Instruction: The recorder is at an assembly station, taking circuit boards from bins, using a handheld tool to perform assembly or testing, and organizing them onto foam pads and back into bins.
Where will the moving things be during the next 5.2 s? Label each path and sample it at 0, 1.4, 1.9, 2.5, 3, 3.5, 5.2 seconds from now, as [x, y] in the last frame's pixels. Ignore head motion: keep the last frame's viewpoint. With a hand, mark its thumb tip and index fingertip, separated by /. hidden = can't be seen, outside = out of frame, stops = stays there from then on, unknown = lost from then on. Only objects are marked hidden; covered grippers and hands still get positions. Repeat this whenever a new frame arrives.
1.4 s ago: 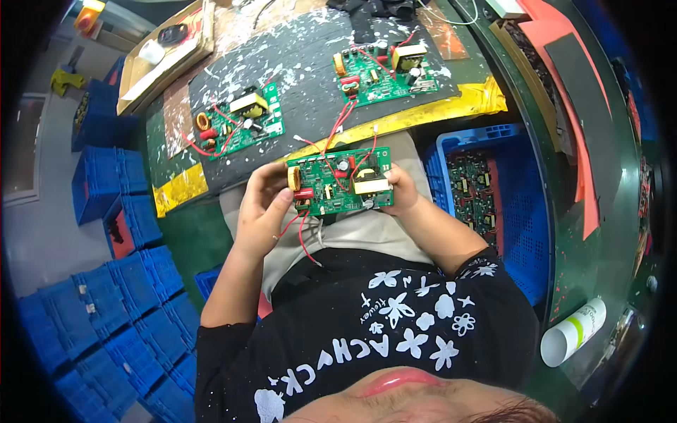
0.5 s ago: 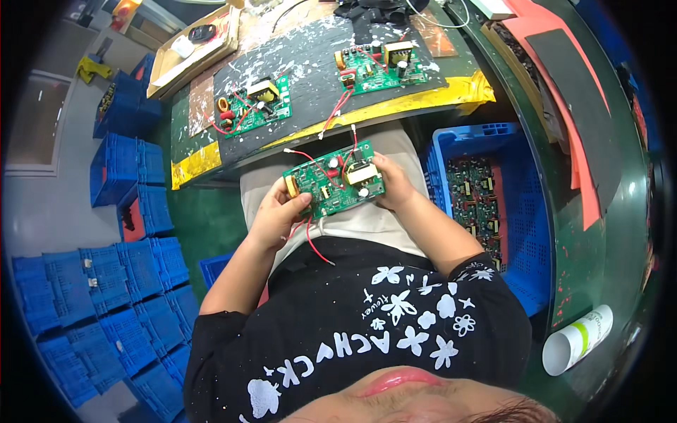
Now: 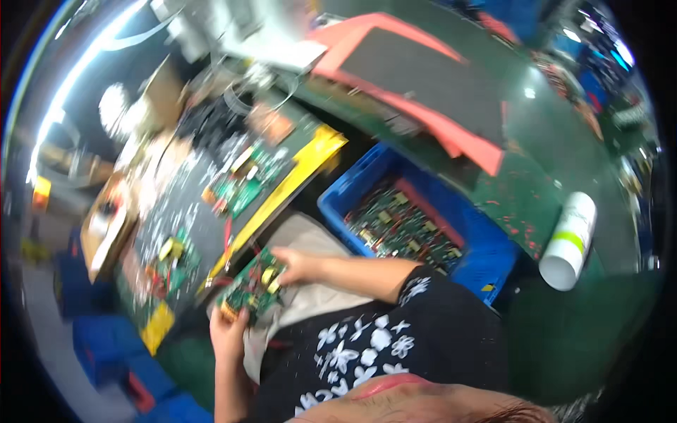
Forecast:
green circuit board with red wires: [252, 288] [211, 131] [220, 146] stops
green circuit board with red wires: [169, 266] [169, 266] [169, 266] [176, 261] [180, 257] stops
amber glue dispenser with metal head: hidden [87, 165] [87, 165] [87, 165] [87, 165] [102, 160] [109, 230]
left hand: [245, 314]/[232, 293] [152, 299]/[144, 294] [159, 297]/[148, 291] [165, 276]/[159, 268] [172, 282]/[165, 277] [171, 283]/[167, 282] [168, 287]/[150, 281]
right hand: [274, 285]/[261, 257] [221, 98]/[233, 99] [228, 117]/[238, 92] [188, 252]/[181, 238] [190, 243]/[182, 227] [112, 188]/[122, 152] [133, 229]/[123, 215]

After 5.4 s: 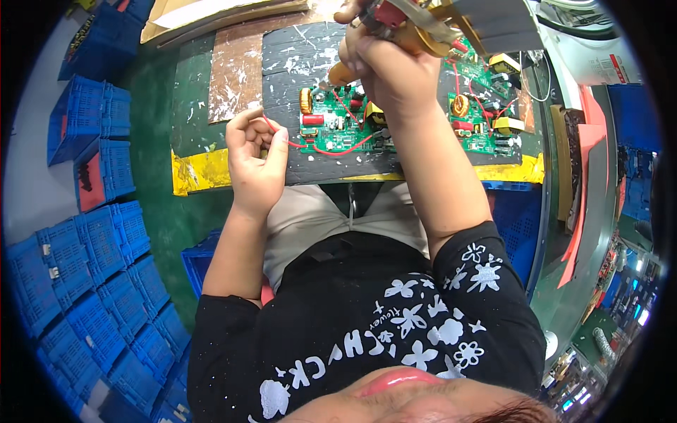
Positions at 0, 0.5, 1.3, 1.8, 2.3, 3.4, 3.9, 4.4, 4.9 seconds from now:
amber glue dispenser with metal head: [421, 30] [419, 36] [425, 57] [439, 63] [423, 56] [383, 22] [412, 14] [407, 23] [439, 8]
right hand: [355, 45]/[351, 8] [355, 49]/[359, 9] [345, 68]/[341, 26] [369, 52]/[368, 23] [380, 53]/[375, 12] [352, 37]/outside [359, 30]/outside [378, 51]/outside [389, 34]/outside

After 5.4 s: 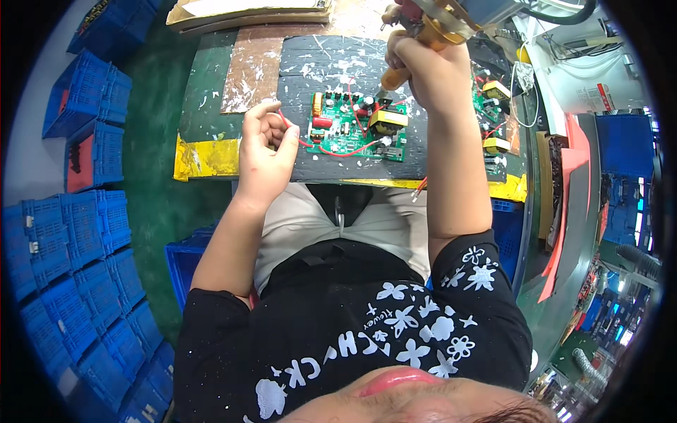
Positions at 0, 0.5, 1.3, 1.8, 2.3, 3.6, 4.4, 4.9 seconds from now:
amber glue dispenser with metal head: [442, 23] [442, 62] [447, 61] [451, 64] [418, 55] [438, 82] [453, 82] [410, 70]
right hand: [398, 44]/[402, 0] [386, 75]/[400, 32] [400, 78]/[417, 24] [420, 103]/[477, 67] [358, 70]/[358, 27] [372, 89]/[380, 45] [387, 80]/[398, 31] [343, 88]/[345, 30]

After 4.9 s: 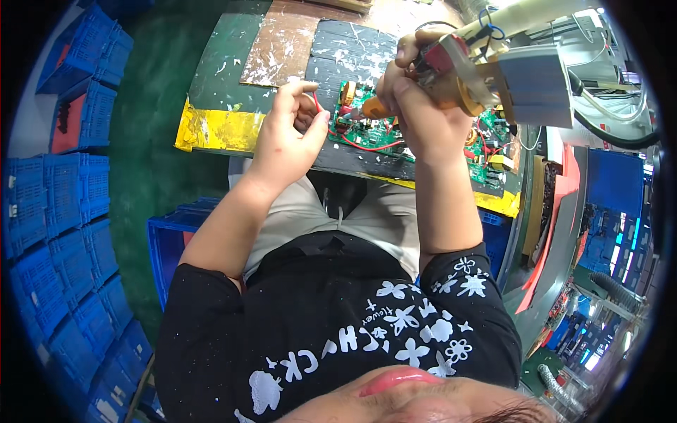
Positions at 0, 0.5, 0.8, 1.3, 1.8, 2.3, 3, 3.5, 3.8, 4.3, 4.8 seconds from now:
amber glue dispenser with metal head: [463, 82] [454, 71] [452, 80] [475, 90] [475, 85] [477, 86] [510, 127] [503, 127] [520, 126] [487, 56] [486, 18]
left hand: [325, 117]/[314, 87] [321, 114]/[309, 87] [321, 115]/[310, 88] [321, 114]/[309, 88] [314, 109]/[300, 83] [311, 107]/[299, 81] [311, 108]/[299, 82] [306, 106]/[295, 82] [305, 106]/[294, 82] [311, 104]/[299, 79] [268, 83]/[248, 56]
right hand: [394, 83]/[411, 28] [377, 75]/[396, 17] [372, 84]/[393, 26] [401, 93]/[425, 32] [437, 92]/[450, 51] [431, 96]/[437, 63] [471, 120]/[491, 80] [460, 124]/[481, 84] [476, 125]/[500, 81] [479, 71]/[509, 41] [395, 119]/[406, 104]

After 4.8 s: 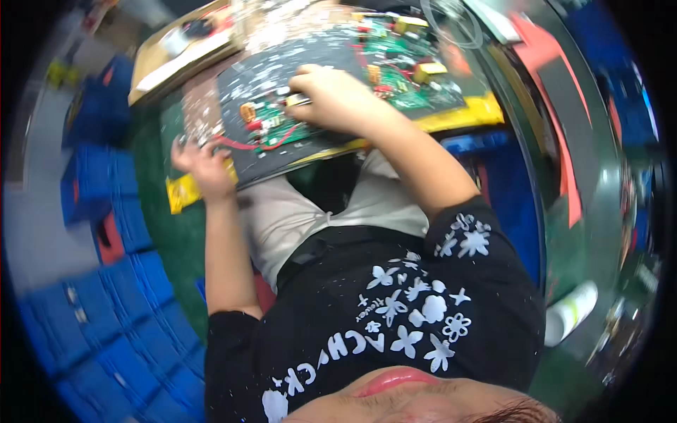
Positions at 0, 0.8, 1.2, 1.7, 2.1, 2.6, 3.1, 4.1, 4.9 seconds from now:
green circuit board with red wires: [284, 116] [489, 216] [451, 187] [308, 142] [281, 117] [292, 117] stops
black and pink foam sheets: [559, 106] [559, 106] [559, 106] [559, 106] [559, 106] [572, 116] [561, 84] [554, 104] [571, 115]
left hand: [200, 145]/[181, 136] [163, 132]/[169, 124] [177, 139]/[176, 134] [192, 140]/[190, 132] [197, 136]/[194, 129] [199, 144]/[195, 134] [124, 249]/[135, 232] [231, 265]/[235, 268] [268, 238]/[267, 241]
right hand: [290, 110]/[298, 92] [493, 237]/[497, 234] [468, 207]/[475, 199] [332, 142]/[337, 123] [297, 112]/[298, 95] [558, 136]/[581, 124] [575, 126]/[580, 122] [558, 135]/[563, 122] [595, 133]/[596, 130]

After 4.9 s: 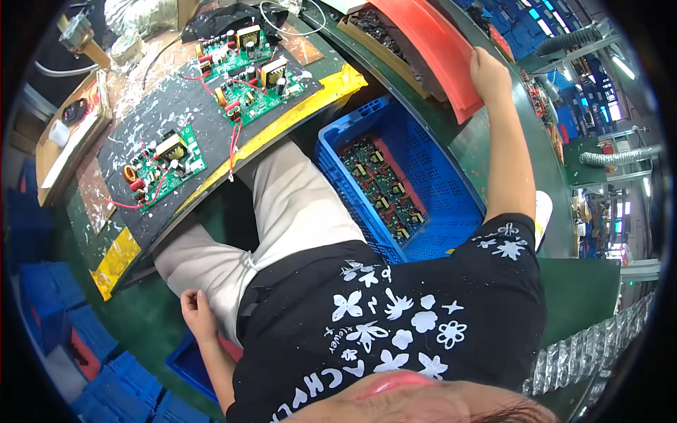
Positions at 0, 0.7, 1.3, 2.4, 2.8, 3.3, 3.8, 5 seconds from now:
black and pink foam sheets: [439, 48] [414, 84] [362, 148] [371, 192] [372, 196] [386, 186] [383, 180] [377, 187]
left hand: [198, 292]/[199, 295] [244, 243]/[243, 242] [238, 240]/[237, 239] [232, 237]/[232, 237] [239, 234]/[239, 232] [240, 233]/[239, 229] [239, 243]/[238, 241] [226, 254]/[224, 250]
right hand: [473, 53]/[475, 51] [463, 147]/[489, 143] [446, 195]/[439, 182] [406, 230]/[404, 230] [402, 235]/[408, 249] [428, 223]/[425, 222] [377, 215]/[388, 202] [345, 212]/[343, 208]

